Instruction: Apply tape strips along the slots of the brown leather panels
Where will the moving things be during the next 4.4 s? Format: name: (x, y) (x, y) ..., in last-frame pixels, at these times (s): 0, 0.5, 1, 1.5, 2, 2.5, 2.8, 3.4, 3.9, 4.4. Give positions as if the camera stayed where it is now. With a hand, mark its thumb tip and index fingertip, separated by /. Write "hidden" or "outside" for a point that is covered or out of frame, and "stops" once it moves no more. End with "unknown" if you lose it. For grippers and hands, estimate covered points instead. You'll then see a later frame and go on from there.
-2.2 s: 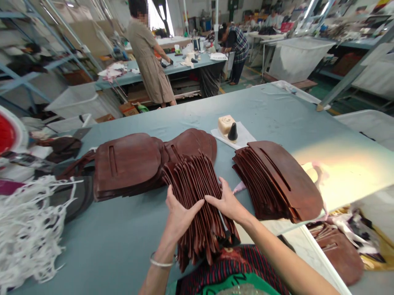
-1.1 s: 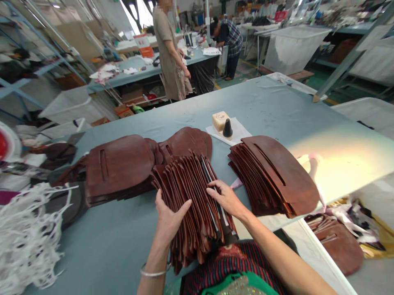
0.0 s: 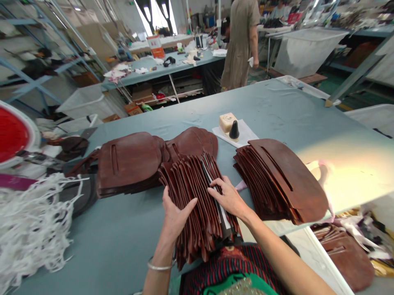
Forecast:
left hand: (194, 198)/(166, 187) (194, 199)/(166, 187) (195, 199)/(168, 187) (194, 199)/(167, 188) (190, 199)/(166, 188) (188, 199)/(166, 188) (188, 203)/(163, 189) (183, 204)/(161, 189) (187, 200)/(160, 186) (190, 199)/(164, 182)
right hand: (212, 190)/(210, 187) (211, 191)/(209, 186) (208, 194)/(207, 189) (208, 195)/(204, 189) (210, 196)/(205, 186) (193, 206)/(200, 197) (200, 199)/(203, 199) (212, 192)/(216, 197) (210, 194)/(213, 197) (210, 190)/(212, 192)

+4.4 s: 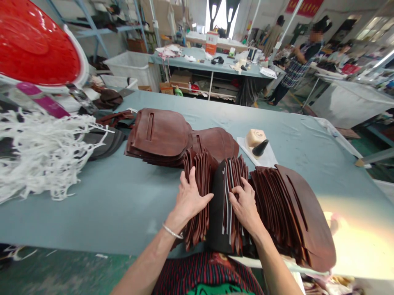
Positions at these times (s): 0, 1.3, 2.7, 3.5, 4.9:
stack of brown leather panels: (214, 202) (216, 203) (216, 199) (216, 199) (202, 200)
left hand: (211, 194)/(193, 168) (233, 199)/(238, 184) (234, 189)/(239, 178) (228, 190)/(233, 176) (171, 191)/(166, 189)
right hand: (232, 194)/(232, 196) (243, 193)/(253, 185) (244, 192)/(250, 184) (246, 192)/(252, 185) (227, 184)/(239, 175)

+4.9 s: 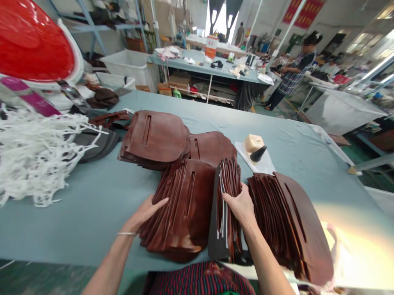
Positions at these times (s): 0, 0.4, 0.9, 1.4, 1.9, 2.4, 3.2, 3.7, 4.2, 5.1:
stack of brown leather panels: (200, 209) (199, 211) (219, 215) (218, 216) (216, 215) (216, 215) (215, 218) stops
left hand: (167, 198)/(162, 196) (179, 209)/(182, 202) (219, 211)/(198, 188) (216, 209)/(196, 187) (215, 209)/(195, 184) (214, 209)/(195, 185) (218, 213)/(197, 186) (213, 207)/(197, 185) (212, 211)/(195, 186) (212, 213)/(195, 186)
right hand: (227, 193)/(239, 183) (218, 194)/(231, 182) (226, 199)/(241, 185) (233, 201)/(248, 181) (223, 202)/(225, 199) (223, 204)/(222, 195) (217, 205)/(221, 200) (216, 204)/(219, 200) (218, 205)/(219, 195) (214, 202)/(213, 200)

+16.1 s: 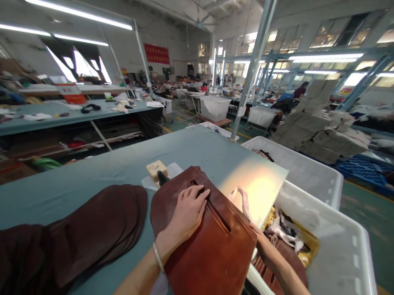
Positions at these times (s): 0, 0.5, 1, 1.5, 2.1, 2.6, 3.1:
stack of brown leather panels: (203, 234) (210, 219) stops
slotted brown leather panel: (201, 236) (207, 224) (206, 223) (205, 224) (202, 227) stops
left hand: (204, 202)/(211, 193) (206, 195)/(208, 194) (209, 198)/(210, 194) (208, 190)/(207, 195) (205, 191)/(205, 192) (205, 193)/(205, 195) (203, 194)/(204, 195)
right hand: (246, 227)/(239, 223) (221, 193)/(222, 192) (218, 198)/(222, 196) (219, 199)/(214, 205) (211, 195)/(209, 193) (210, 196)/(210, 196) (210, 196)/(210, 197)

